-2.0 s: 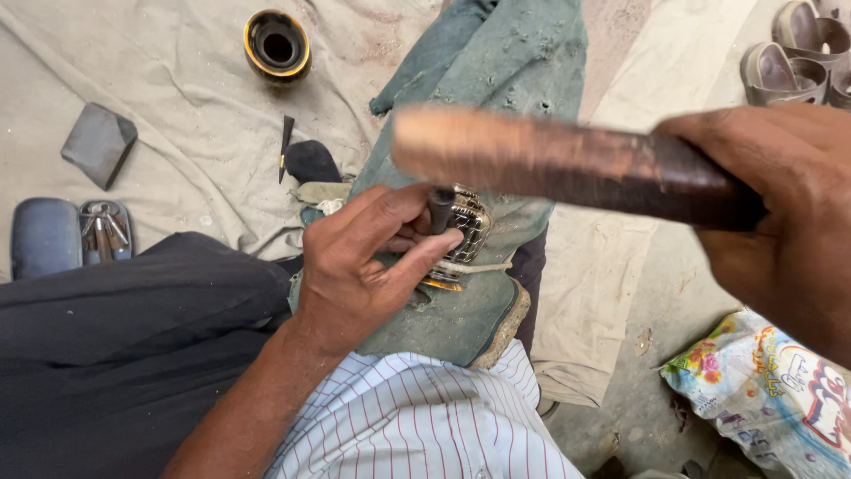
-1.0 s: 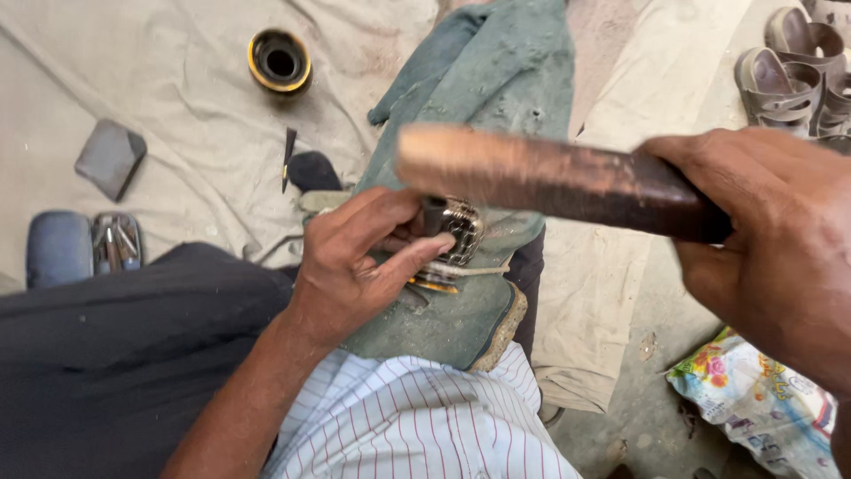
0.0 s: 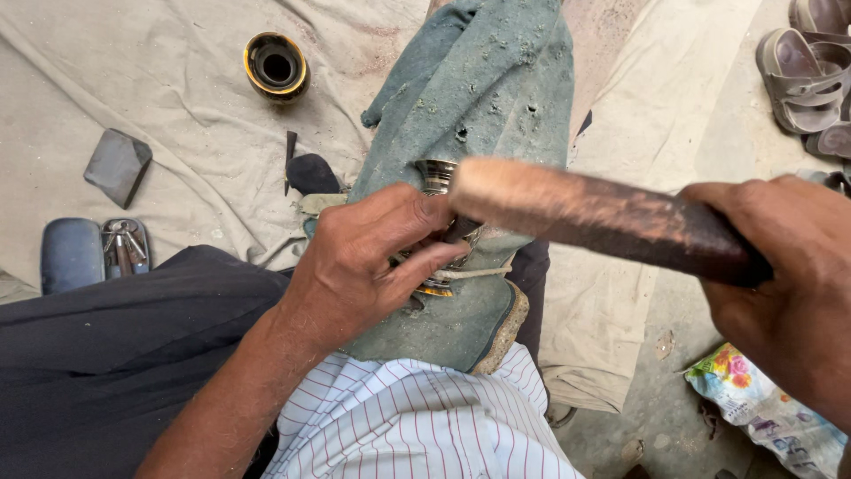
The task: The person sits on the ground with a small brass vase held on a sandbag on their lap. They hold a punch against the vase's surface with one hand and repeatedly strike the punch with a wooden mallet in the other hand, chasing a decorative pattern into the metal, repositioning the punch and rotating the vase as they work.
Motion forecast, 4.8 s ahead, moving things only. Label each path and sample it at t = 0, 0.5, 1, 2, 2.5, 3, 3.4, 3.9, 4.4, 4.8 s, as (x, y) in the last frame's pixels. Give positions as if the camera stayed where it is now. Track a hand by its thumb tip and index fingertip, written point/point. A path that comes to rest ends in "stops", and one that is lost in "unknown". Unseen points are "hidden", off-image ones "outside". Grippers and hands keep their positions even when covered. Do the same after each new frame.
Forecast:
wooden mallet stick: (614, 221) (629, 176) (618, 186) (573, 208) (648, 159) (597, 206) (726, 117) (722, 102) (637, 150) (632, 176)
dark metal punch: (460, 228) (463, 215) (464, 215) (457, 210) (461, 214) (461, 225) (455, 206) (464, 203) stops
left hand: (466, 257)/(460, 211) (457, 258)/(460, 204) (459, 257)/(461, 205) (459, 249)/(459, 188) (455, 258)/(455, 205) (455, 259)/(455, 224) (459, 245)/(455, 189) (465, 246)/(463, 192) stops
right hand: (693, 246)/(689, 210) (677, 233)/(687, 187) (689, 257)/(692, 201) (659, 264)/(637, 215) (688, 228)/(705, 177) (669, 240)/(670, 185) (674, 228)/(694, 198) (679, 207)/(698, 166) (686, 214)/(689, 156) (695, 234)/(680, 181)

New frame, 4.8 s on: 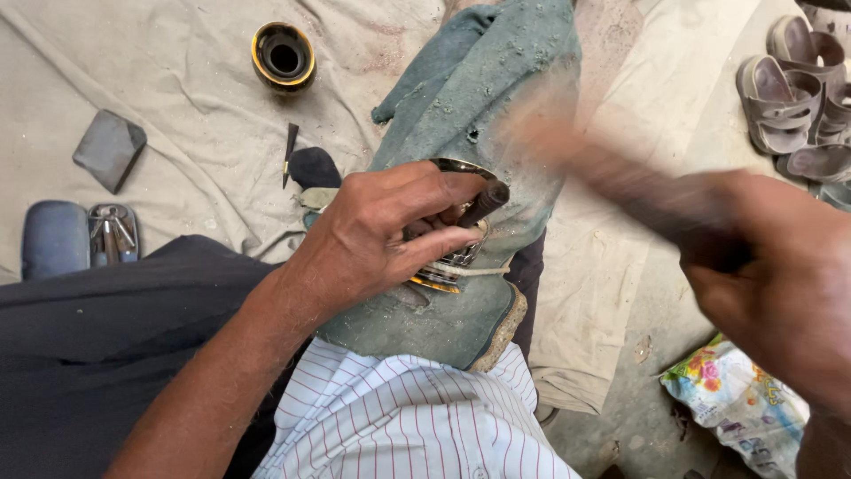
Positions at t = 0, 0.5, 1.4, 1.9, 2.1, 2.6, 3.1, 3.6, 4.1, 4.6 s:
wooden mallet stick: (632, 189) (626, 195) (528, 101) (453, 88) (700, 130) (638, 165) (789, 120) (693, 161) (643, 191) (805, 114)
dark metal punch: (481, 206) (486, 210) (420, 267) (411, 231) (435, 204) (459, 207) (463, 212) (464, 210) (463, 215) (466, 220)
left hand: (475, 242)/(482, 194) (477, 246)/(488, 194) (416, 296)/(416, 257) (427, 254)/(425, 228) (450, 236)/(445, 187) (465, 246)/(465, 182) (458, 248)/(463, 193) (456, 248)/(465, 190) (457, 252)/(465, 199) (469, 254)/(476, 202)
right hand: (687, 246)/(677, 196) (692, 245)/(697, 197) (487, 183)/(515, 151) (504, 166)/(537, 129) (605, 219)/(646, 153) (685, 235)/(692, 150) (686, 255)/(704, 212) (703, 242)/(715, 204) (670, 251)/(688, 179) (677, 255)/(711, 229)

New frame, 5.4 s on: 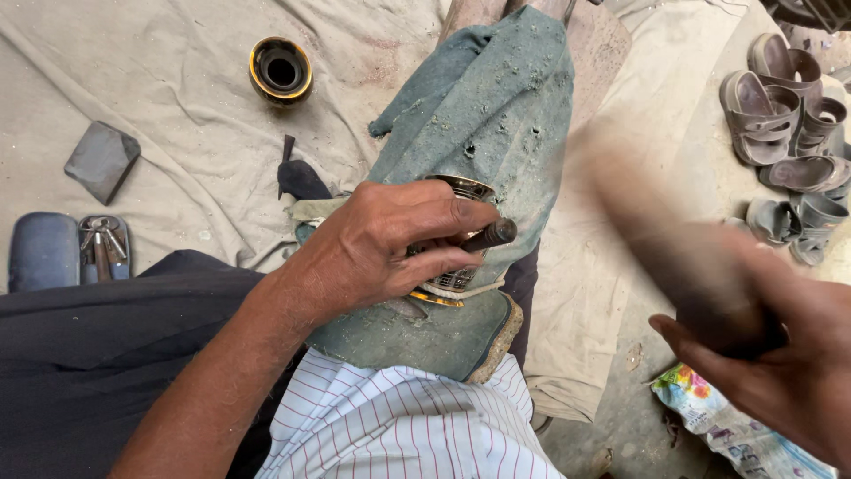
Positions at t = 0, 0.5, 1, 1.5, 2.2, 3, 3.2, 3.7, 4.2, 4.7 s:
wooden mallet stick: (678, 246) (617, 257) (763, 194) (696, 208) (618, 249) (643, 218) (805, 193) (630, 163) (789, 124) (644, 191)
dark metal punch: (487, 238) (488, 236) (488, 231) (486, 228) (480, 233) (477, 213) (476, 202) (482, 202) (488, 205) (486, 208)
left hand: (474, 268)/(495, 218) (472, 267)/(500, 217) (476, 265)/(497, 210) (467, 262)/(487, 210) (471, 264)/(488, 218) (468, 252)/(481, 196) (475, 244)/(479, 186) (473, 245)/(480, 192) (476, 243)/(488, 189) (482, 243)/(491, 197)
right hand: (669, 325)/(682, 247) (640, 327)/(660, 234) (701, 286)/(691, 284) (666, 303)/(706, 215) (666, 312)/(671, 237) (665, 257)/(685, 197) (681, 242)/(711, 178) (660, 241)/(674, 158) (669, 247)/(692, 164) (677, 253)/(691, 178)

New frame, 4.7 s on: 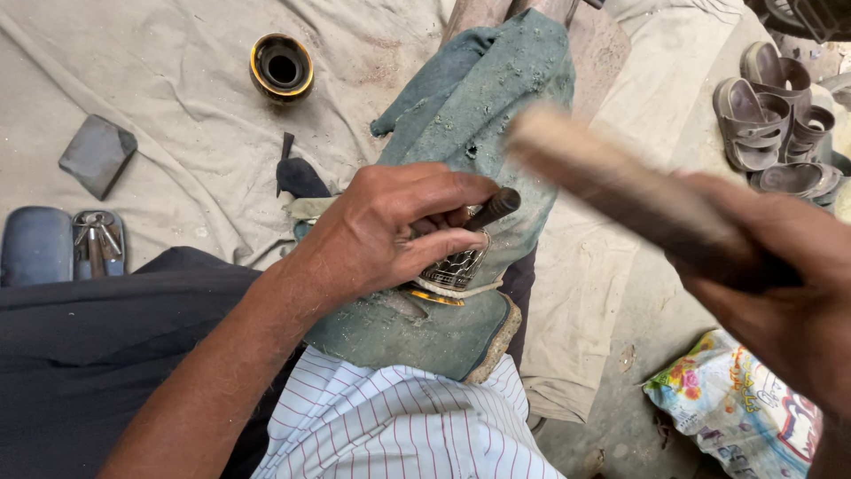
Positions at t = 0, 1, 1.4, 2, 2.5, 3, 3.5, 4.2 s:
wooden mallet stick: (645, 197) (651, 193) (817, 141) (623, 182) (631, 168) (765, 111) (640, 180) (635, 190)
dark metal punch: (489, 212) (485, 209) (462, 181) (471, 192) (475, 187) (487, 164) (507, 178) (502, 186)
left hand: (484, 246)/(494, 201) (474, 247)/(491, 194) (467, 222)/(468, 161) (472, 229)/(470, 187) (472, 229)/(478, 173) (484, 215)/(481, 156) (498, 218)/(507, 163) (495, 221)/(507, 170)
right hand: (677, 259)/(692, 186) (658, 260)/(693, 179) (694, 230)/(720, 211) (698, 234)/(659, 138) (673, 230)/(673, 138) (702, 227)/(728, 157) (687, 242)/(679, 170) (679, 256)/(675, 178)

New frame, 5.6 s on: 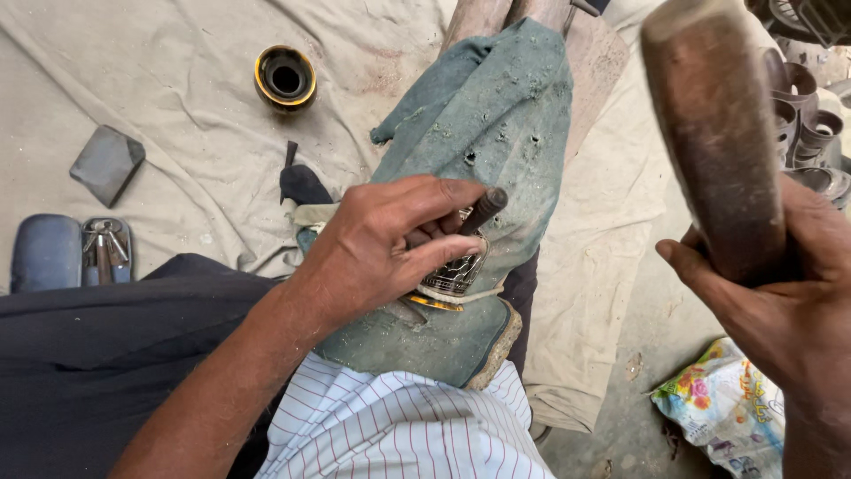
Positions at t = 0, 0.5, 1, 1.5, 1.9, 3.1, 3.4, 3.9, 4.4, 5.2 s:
wooden mallet stick: (718, 140) (758, 138) (715, 139) (637, 210) (544, 256) (539, 249) (571, 253) (657, 244) (595, 256) (600, 271)
dark metal punch: (481, 213) (485, 214) (482, 212) hidden hidden (460, 277) (491, 255) (487, 259) (512, 262) (509, 265)
left hand: (478, 255)/(484, 198) (474, 255)/(485, 199) (466, 258)/(471, 207) (409, 297)/(402, 259) (415, 360)/(419, 329) (446, 287)/(461, 249) (490, 276)/(493, 244) (497, 276)/(502, 238) (501, 278)/(524, 232) (501, 281)/(512, 238)
right hand: (670, 242)/(704, 227) (671, 249)/(696, 236) (669, 245)/(685, 227) (576, 248)/(599, 214) (515, 268)/(524, 256) (512, 264)/(518, 254) (543, 278)/(554, 246) (581, 329)/(599, 293) (649, 300)/(651, 250) (666, 311)/(667, 261)

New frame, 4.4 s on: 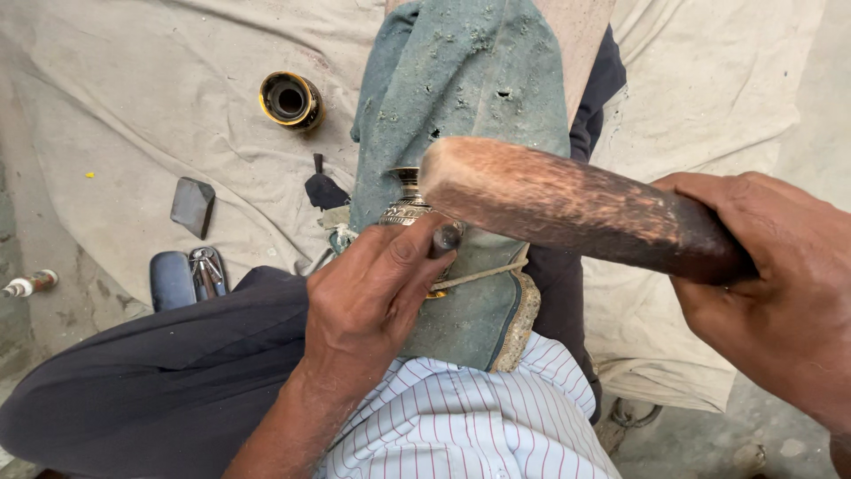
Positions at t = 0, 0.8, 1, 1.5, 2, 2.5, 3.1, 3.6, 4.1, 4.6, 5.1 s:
wooden mallet stick: (585, 210) (597, 228) (611, 214) (801, 128) (650, 158) (699, 133) (680, 217) (814, 198) (639, 251) outside (634, 276)
dark metal punch: (443, 241) (443, 244) (445, 242) (402, 230) (406, 229) (409, 240) (414, 250) (414, 257) (419, 269) (402, 280) (411, 291)
left hand: (445, 259)/(438, 205) (445, 263)/(431, 214) (444, 266)/(437, 214) (420, 253)/(397, 201) (424, 256)/(402, 197) (418, 265)/(400, 216) (407, 278)/(408, 226) (408, 286)/(418, 236) (400, 280)/(423, 244) (381, 295)/(407, 263) (392, 287)/(421, 276)
right hand: (672, 257)/(658, 189) (704, 268)/(685, 200) (697, 259)/(710, 190) (686, 246)/(712, 194) (687, 243)/(685, 183) (700, 260)/(692, 184) (684, 259)/(693, 241) (672, 255)/(681, 247) (698, 262)/(700, 252) (709, 272)/(731, 265) (675, 278)/(697, 261)

